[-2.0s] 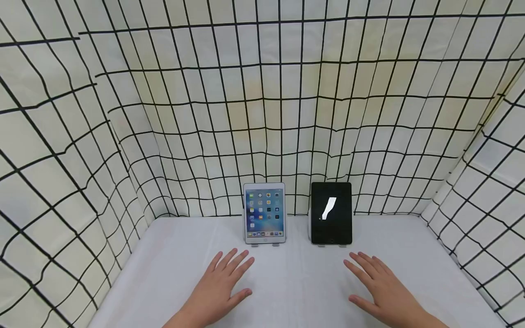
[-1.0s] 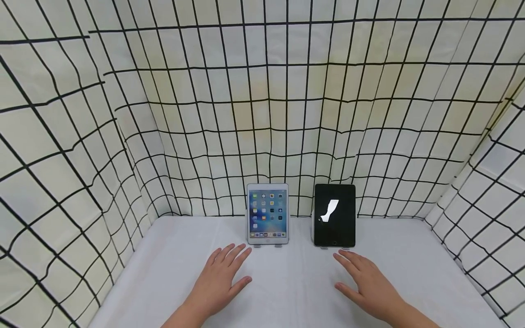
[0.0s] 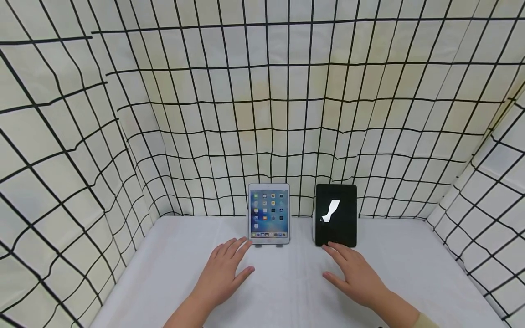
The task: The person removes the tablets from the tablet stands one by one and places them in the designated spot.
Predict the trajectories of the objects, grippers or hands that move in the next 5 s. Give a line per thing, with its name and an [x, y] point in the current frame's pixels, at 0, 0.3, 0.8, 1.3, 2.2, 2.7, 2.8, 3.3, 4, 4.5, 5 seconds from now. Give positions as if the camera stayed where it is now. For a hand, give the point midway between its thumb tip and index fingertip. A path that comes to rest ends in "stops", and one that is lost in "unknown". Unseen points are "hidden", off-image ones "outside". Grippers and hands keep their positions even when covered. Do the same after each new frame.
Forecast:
left hand: [243, 253] [243, 251] [242, 248] [240, 241] [238, 228] [237, 224] [237, 223] [235, 215] [237, 211] stops
right hand: [313, 259] [310, 256] [304, 251] [299, 246] [291, 237] [288, 230] [288, 228] [284, 219] [280, 213] [277, 209] [277, 208]

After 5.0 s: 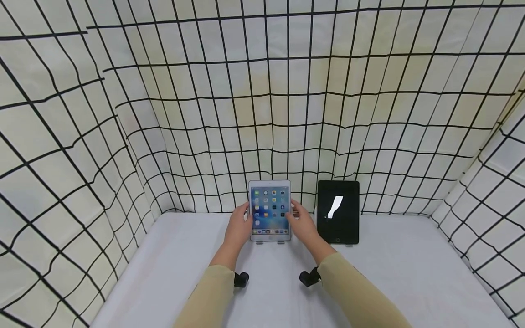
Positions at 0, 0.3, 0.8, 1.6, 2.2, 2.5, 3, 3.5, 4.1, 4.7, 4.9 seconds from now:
white tablet with lit screen: [270, 210] [270, 211] [270, 212] [270, 213] [269, 212] [269, 213] [268, 214] [269, 217] [270, 225] [271, 234] [271, 238]
left hand: [240, 207] [240, 209] [238, 211] [238, 211] [238, 208] [237, 208] [235, 209] [236, 212] [237, 219] [236, 225] [236, 229]
right hand: [278, 205] [279, 206] [279, 209] [281, 209] [281, 207] [280, 207] [280, 207] [281, 210] [283, 216] [284, 222] [284, 226]

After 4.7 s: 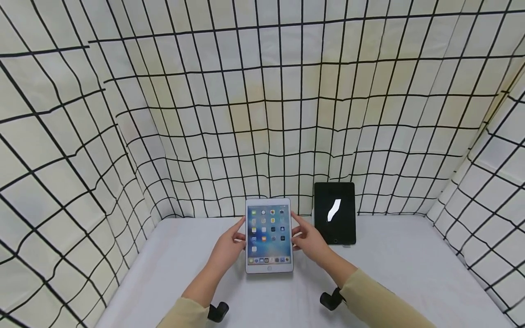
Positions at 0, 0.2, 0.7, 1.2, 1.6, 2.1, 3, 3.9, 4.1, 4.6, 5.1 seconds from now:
white tablet with lit screen: [269, 235] [269, 239] [267, 251] [266, 265] [265, 276] [264, 282] stops
left hand: [235, 228] [235, 232] [233, 243] [232, 255] [232, 267] [231, 273] stops
right hand: [281, 224] [281, 227] [279, 238] [278, 252] [277, 263] [277, 269] [275, 270] stops

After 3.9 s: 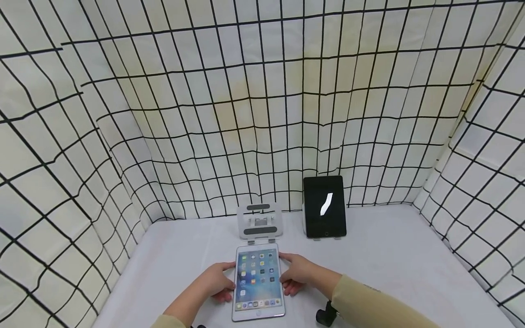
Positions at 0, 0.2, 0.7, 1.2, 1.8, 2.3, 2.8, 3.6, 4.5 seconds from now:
white tablet with lit screen: [258, 281] [258, 280] [255, 282] [251, 281] [253, 280] [248, 275] stops
left hand: [225, 275] [225, 274] [225, 273] [226, 273] [225, 273] [222, 267] [230, 262] [243, 254] [253, 246]
right hand: [268, 267] [267, 268] [267, 269] [267, 271] [268, 269] [271, 265] [281, 262] [308, 254] [329, 241]

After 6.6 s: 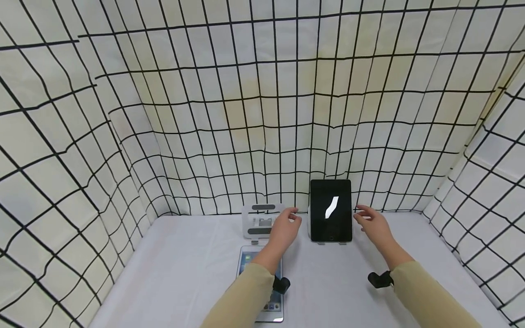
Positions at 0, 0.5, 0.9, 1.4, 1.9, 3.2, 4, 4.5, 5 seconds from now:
black tablet: [331, 210] [331, 210] [331, 210] [331, 211] [331, 211] [332, 211] [334, 211] [335, 213] [337, 219]
left hand: [288, 212] [294, 206] [298, 204] [301, 203] [301, 204] [300, 204] [302, 203] [301, 205] [303, 210]
right hand: [345, 209] [344, 203] [340, 200] [339, 201] [339, 201] [343, 204] [345, 204] [345, 205] [349, 210]

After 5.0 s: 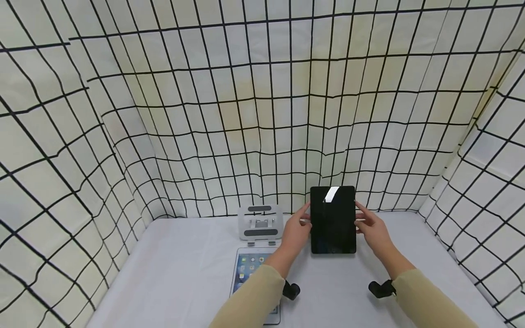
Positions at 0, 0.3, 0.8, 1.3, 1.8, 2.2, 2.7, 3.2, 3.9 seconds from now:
black tablet: [333, 220] [334, 225] [335, 234] [339, 248] [338, 265] [339, 275] [342, 281] stops
left hand: [299, 211] [300, 216] [301, 224] [304, 239] [302, 254] [302, 263] [302, 270] stops
right hand: [345, 210] [345, 215] [347, 222] [349, 236] [347, 251] [350, 261] [350, 267] stops

